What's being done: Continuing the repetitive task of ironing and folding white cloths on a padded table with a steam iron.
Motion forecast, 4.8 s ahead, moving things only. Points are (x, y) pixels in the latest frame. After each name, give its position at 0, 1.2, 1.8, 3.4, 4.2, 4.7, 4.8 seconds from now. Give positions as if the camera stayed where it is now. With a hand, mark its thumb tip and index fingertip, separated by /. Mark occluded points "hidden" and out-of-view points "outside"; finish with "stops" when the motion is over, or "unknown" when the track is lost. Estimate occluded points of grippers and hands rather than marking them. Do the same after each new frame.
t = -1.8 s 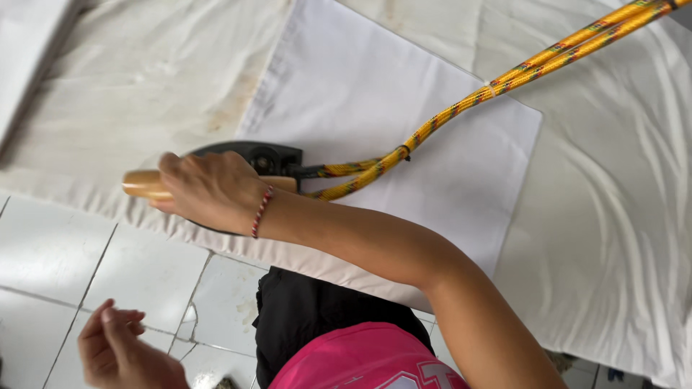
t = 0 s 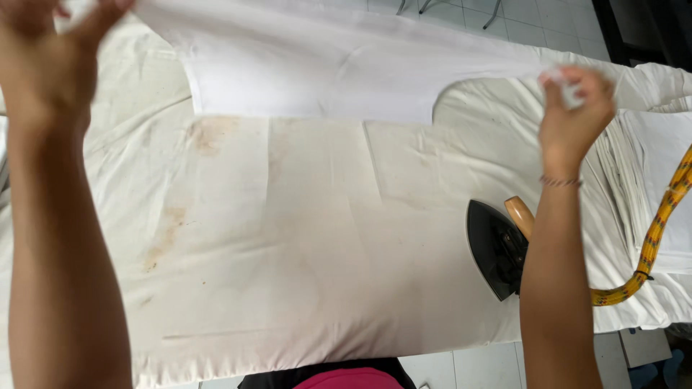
black steam iron with wooden handle: (504, 246) (504, 246) (497, 250) (453, 172) (174, 182) (407, 218) (442, 225)
white cloth: (319, 63) (320, 232) stops
right hand: (539, 86)/(545, 84) (436, 271)/(443, 255) (495, 226)/(521, 240) (464, 151)/(465, 153) (169, 161)/(163, 148) (413, 205)/(412, 187) (450, 209)/(459, 204)

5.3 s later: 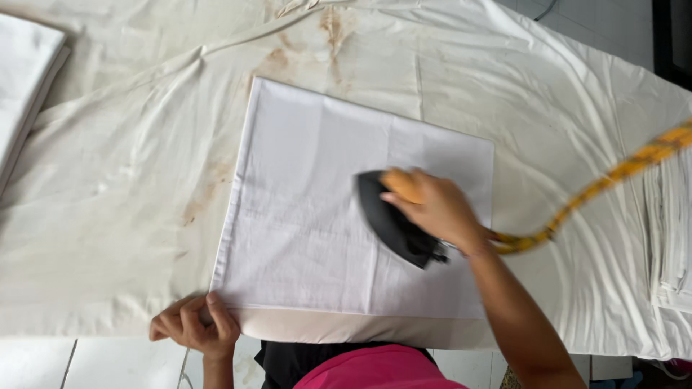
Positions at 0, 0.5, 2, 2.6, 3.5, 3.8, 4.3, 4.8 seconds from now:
black steam iron with wooden handle: (402, 216) (252, 227) (212, 275) (522, 279) (555, 286) stops
white cloth: (351, 211) (351, 211) (351, 211) (351, 211) (369, 210) (363, 213) (409, 220) (421, 120)
left hand: (207, 299)/(211, 312) (152, 373)/(178, 367) outside (175, 278)/(178, 281) (381, 132)/(385, 128) (388, 120)/(381, 119) (367, 78)/(368, 84) (262, 109)/(254, 96)
right hand: (387, 205)/(402, 186) (227, 230)/(227, 223) (181, 292)/(165, 294) (529, 263)/(538, 251) (384, 317)/(382, 314) (386, 324)/(386, 313) (534, 337)/(530, 335) (625, 203)/(651, 195)

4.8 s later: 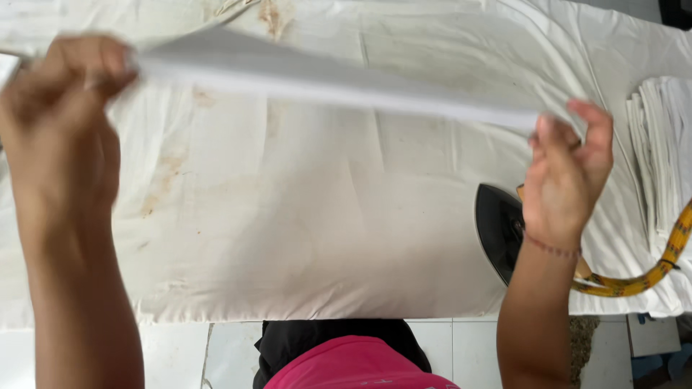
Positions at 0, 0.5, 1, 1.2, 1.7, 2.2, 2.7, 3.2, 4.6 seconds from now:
black steam iron with wooden handle: (505, 230) (505, 230) (505, 230) (505, 230) (505, 230) (514, 240) (455, 222) (202, 154) (220, 231)
white cloth: (330, 84) (323, 194) stops
left hand: (140, 83)/(123, 70) (229, 280)/(226, 278) (227, 281)/(225, 284) (226, 283)/(225, 290) (303, 246)/(277, 216) (227, 278)/(225, 281) (221, 277)/(225, 288) (223, 275)/(224, 281) (172, 335)/(183, 334)
right hand: (539, 131)/(566, 120) (424, 245)/(432, 233) (422, 248)/(428, 243) (422, 247)/(428, 240) (360, 239)/(377, 203) (526, 203)/(538, 238) (446, 206)/(467, 203) (199, 131)/(204, 118) (227, 239)/(222, 237)

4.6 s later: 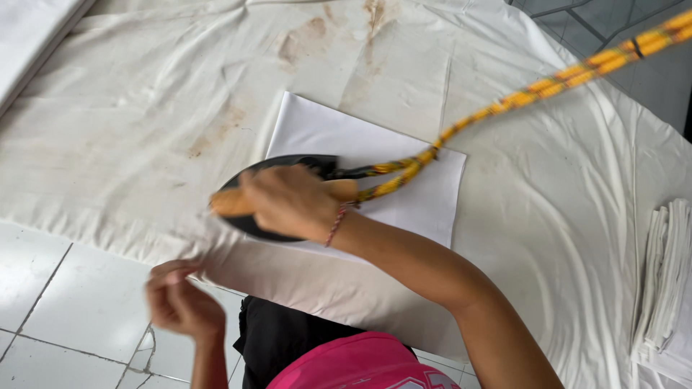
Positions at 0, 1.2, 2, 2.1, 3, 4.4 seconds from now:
black steam iron with wooden handle: (279, 197) (525, 268) (525, 268) (525, 268) (512, 267) (441, 189)
white cloth: (365, 178) (365, 178) (407, 143) (440, 150) (355, 189) (355, 189)
left hand: (181, 280)/(192, 283) (283, 151)/(267, 141) (307, 92)/(306, 76) (302, 120)/(304, 102) (244, 219)/(238, 220) (238, 207)/(229, 215)
right hand: (270, 204)/(266, 200) (501, 211)/(528, 201) (551, 173)/(558, 163) (586, 206)/(599, 189) (517, 245)/(536, 269) (461, 178)/(460, 162)

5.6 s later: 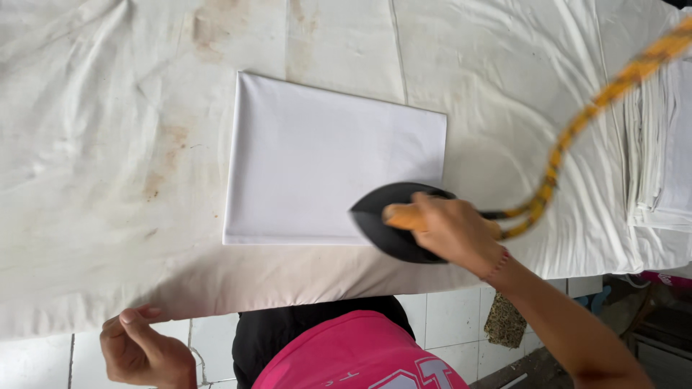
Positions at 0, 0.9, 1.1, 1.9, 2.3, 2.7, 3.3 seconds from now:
black steam iron with wooden handle: (413, 221) (232, 175) (297, 167) (507, 136) (507, 136) (507, 136) hidden
white cloth: (333, 164) (333, 164) (333, 164) (336, 170) (344, 176) (325, 192) outside
left hand: (122, 319)/(153, 329) (115, 350)/(136, 342) (131, 344)/(148, 343) (254, 94)/(237, 93) (257, 114)/(246, 106) (128, 372)/(125, 359) unknown
right hand: (422, 223)/(422, 212) (214, 172)/(195, 169) (286, 150)/(232, 146) (449, 122)/(442, 115) (456, 124)/(454, 115) (477, 86)/(479, 77) outside

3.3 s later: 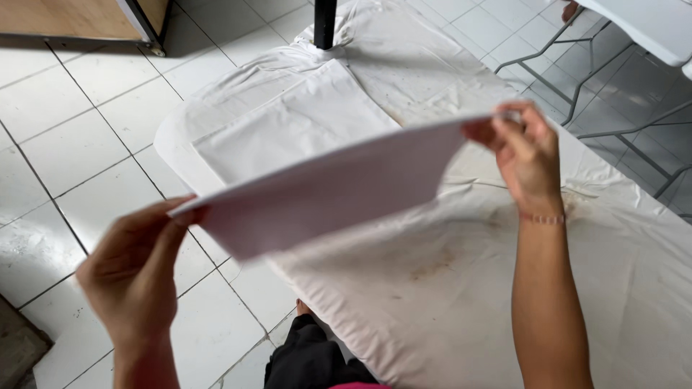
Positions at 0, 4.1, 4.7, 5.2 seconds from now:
left hand: (198, 225)/(183, 215) outside outside outside
right hand: (499, 129)/(499, 119) outside outside outside

